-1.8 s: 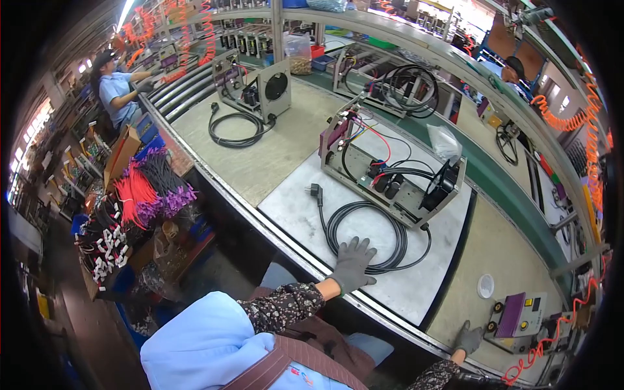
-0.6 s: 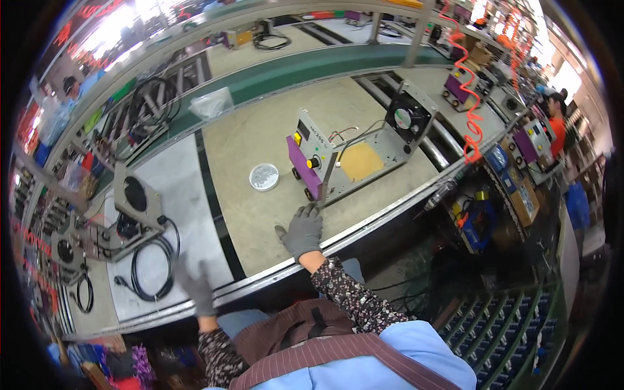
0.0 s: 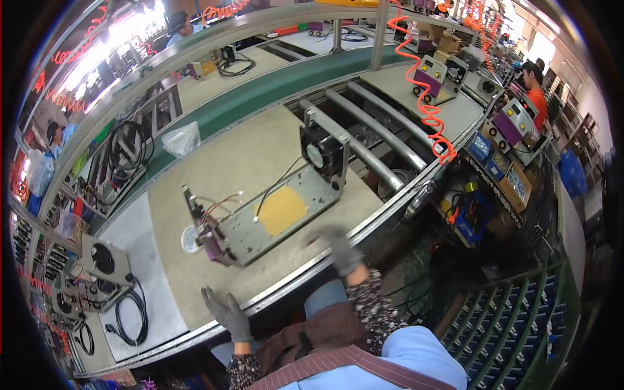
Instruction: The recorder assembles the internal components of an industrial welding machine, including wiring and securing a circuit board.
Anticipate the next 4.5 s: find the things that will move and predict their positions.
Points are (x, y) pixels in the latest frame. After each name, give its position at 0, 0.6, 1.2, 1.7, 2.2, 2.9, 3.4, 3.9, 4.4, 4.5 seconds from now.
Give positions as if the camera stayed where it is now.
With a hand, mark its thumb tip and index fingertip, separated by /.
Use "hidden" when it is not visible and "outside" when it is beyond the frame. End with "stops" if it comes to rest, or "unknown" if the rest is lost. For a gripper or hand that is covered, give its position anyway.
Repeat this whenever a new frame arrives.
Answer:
open welder chassis with purple panel and fan: (275, 207) (275, 207) (275, 207) (275, 207) (275, 207) (275, 207) (275, 207) (223, 242) stops
open welder chassis with purple panel and fan: (439, 78) (439, 78) (439, 78) (431, 83) (415, 86) (375, 105) (361, 117) (352, 119) stops
beige pallet board: (258, 210) (220, 229) stops
beige pallet board: (429, 97) (421, 93) (417, 97) (412, 99) (396, 108) (368, 138) (358, 148) (357, 158) (342, 150) (342, 150)
small round white dish: (191, 239) (191, 239) (191, 239) (191, 239) (191, 239) (176, 253) (166, 229) stops
left hand: (227, 295)/(207, 288) (237, 294)/(217, 290) (242, 295)/(218, 292) (242, 296)/(219, 290) (251, 292)/(223, 284) (196, 248)/(171, 245) (167, 247)/(162, 246) (195, 296)/(185, 284) (185, 280)/(176, 274) (183, 280)/(173, 273)
right hand: (317, 236)/(308, 242) (420, 138)/(438, 136) (423, 126)/(438, 130) (420, 119)/(433, 124) (395, 131)/(407, 139) (343, 181)/(349, 177) (305, 196)/(321, 198) (300, 200)/(310, 203) (396, 260)/(397, 253) (426, 273)/(424, 271)

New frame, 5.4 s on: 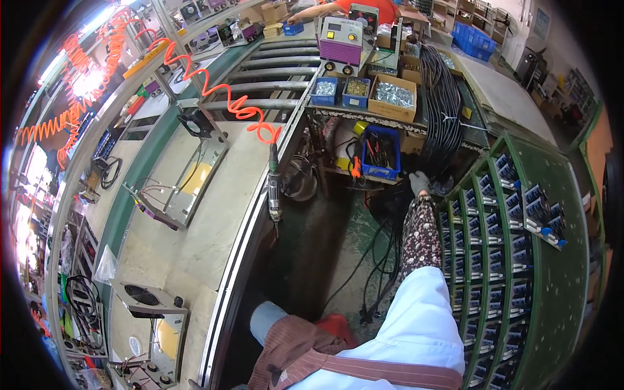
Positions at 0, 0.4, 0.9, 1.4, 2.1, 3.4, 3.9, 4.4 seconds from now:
black power cable with colored leads: hidden hidden (432, 163) (435, 160) (450, 346) (240, 389) (252, 376) (272, 332)
left hand: (188, 379)/outside (186, 384)/outside (189, 389)/outside outside (245, 363)/(219, 343) outside (275, 380)/(251, 351) (244, 382)/(249, 379)
right hand: (411, 173)/(415, 173) (424, 159)/(433, 158) (421, 161)/(434, 159) (433, 157)/(431, 160) (475, 331)/(459, 349) (462, 149)/(458, 157) outside (319, 252)/(318, 258)

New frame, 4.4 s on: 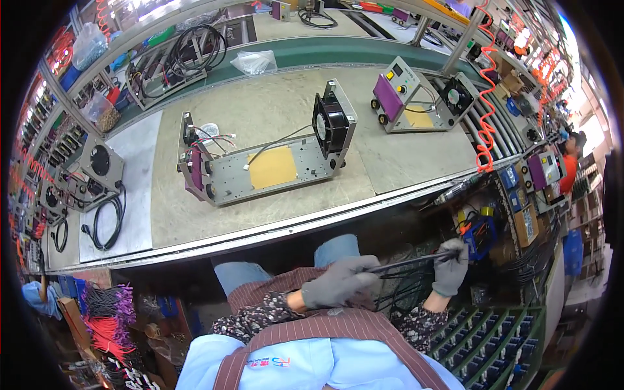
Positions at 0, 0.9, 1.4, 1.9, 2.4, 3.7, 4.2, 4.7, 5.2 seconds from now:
black power cable with colored leads: (409, 262) (446, 256) (290, 220) (332, 234) (390, 181) (361, 180) (360, 194) stops
left hand: (373, 280)/(376, 280) (407, 275)/(415, 234) (320, 211)/(337, 223) (360, 253)/(355, 251) (321, 207)/(318, 196) (320, 167)/(318, 162) (320, 172)/(318, 168) stops
right hand: (465, 250)/(462, 251) (462, 270)/(457, 261) (389, 252)/(380, 243) (306, 217)/(292, 211) (375, 168)/(372, 169) (343, 161)/(340, 166) (365, 164)/(362, 158) (361, 166)/(357, 163) (346, 165)/(342, 160)

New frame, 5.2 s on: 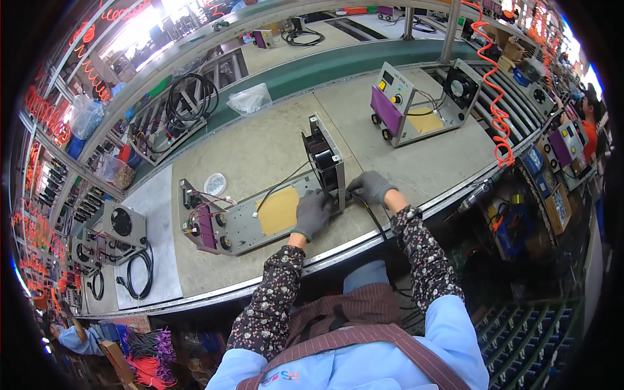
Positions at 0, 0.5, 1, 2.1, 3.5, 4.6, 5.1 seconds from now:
black power cable with colored leads: (374, 216) (381, 213) (420, 226) (369, 185) (269, 232) (285, 232) (274, 245)
left hand: (329, 203)/(328, 199) (333, 202)/(330, 201) (326, 197)/(326, 197) (300, 255)/(290, 243) (172, 285)/(170, 275) (196, 199)/(194, 192) (193, 187)/(191, 181)
right hand: (357, 191)/(353, 187) (363, 203)/(351, 190) (472, 262)/(469, 263) (444, 179)/(440, 178) (194, 277)/(189, 275) (225, 192)/(236, 187) (207, 200)/(215, 195)

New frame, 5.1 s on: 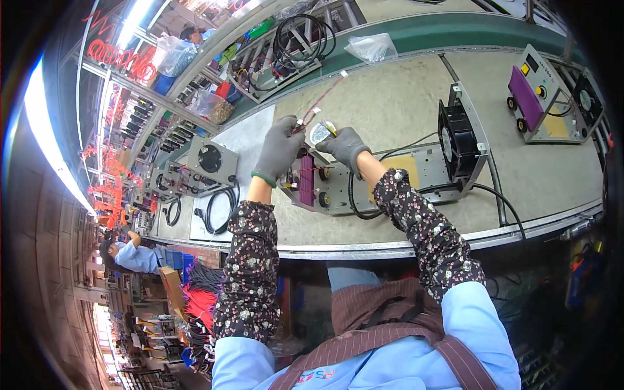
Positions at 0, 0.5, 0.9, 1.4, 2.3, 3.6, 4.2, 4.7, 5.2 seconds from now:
black power cable with colored leads: (380, 213) (379, 214) (380, 214) (380, 208) (378, 209) (405, 196) (409, 191) (411, 172) (412, 173)
left hand: (303, 133)/(301, 126) (301, 133)/(302, 129) (303, 133)/(303, 131) (303, 132)/(304, 130) (303, 133)/(303, 129) (298, 119)/(293, 110) (362, 206)/(359, 202) (354, 175)/(351, 174) (342, 174)/(346, 178)
right hand: (316, 148)/(326, 144) (312, 149)/(322, 150) (310, 147)/(318, 149) (330, 123)/(326, 128) (319, 151)/(321, 158) (381, 136)/(386, 132) (407, 137)/(418, 125) (416, 147)/(418, 138) (413, 139)/(412, 124)

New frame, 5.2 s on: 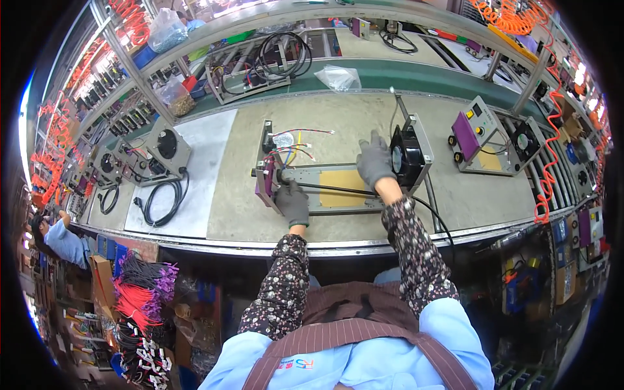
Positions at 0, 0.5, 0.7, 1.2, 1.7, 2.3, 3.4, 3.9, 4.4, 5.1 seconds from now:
black power cable with colored leads: (353, 191) (369, 194) (367, 194) (361, 175) (352, 174) stops
green circuit board with black capacitors: hidden hidden hidden hidden hidden hidden (408, 223) (405, 214) (404, 259) (349, 239)
green circuit board with black capacitors: hidden hidden hidden hidden hidden outside (420, 289) (421, 273) (417, 280) (469, 200)
left hand: (295, 180)/(297, 185) (287, 181)/(287, 183) (284, 182)/(284, 182) (281, 170)/(275, 174) (315, 190)/(290, 181) (324, 198)/(304, 185) (400, 244)/(408, 221) (395, 227)/(402, 211) (415, 278)/(397, 236) (335, 246)/(342, 233)
right hand: (365, 157)/(365, 145) (434, 217)/(435, 211) (432, 207)/(431, 201) (474, 260)/(483, 253) unknown

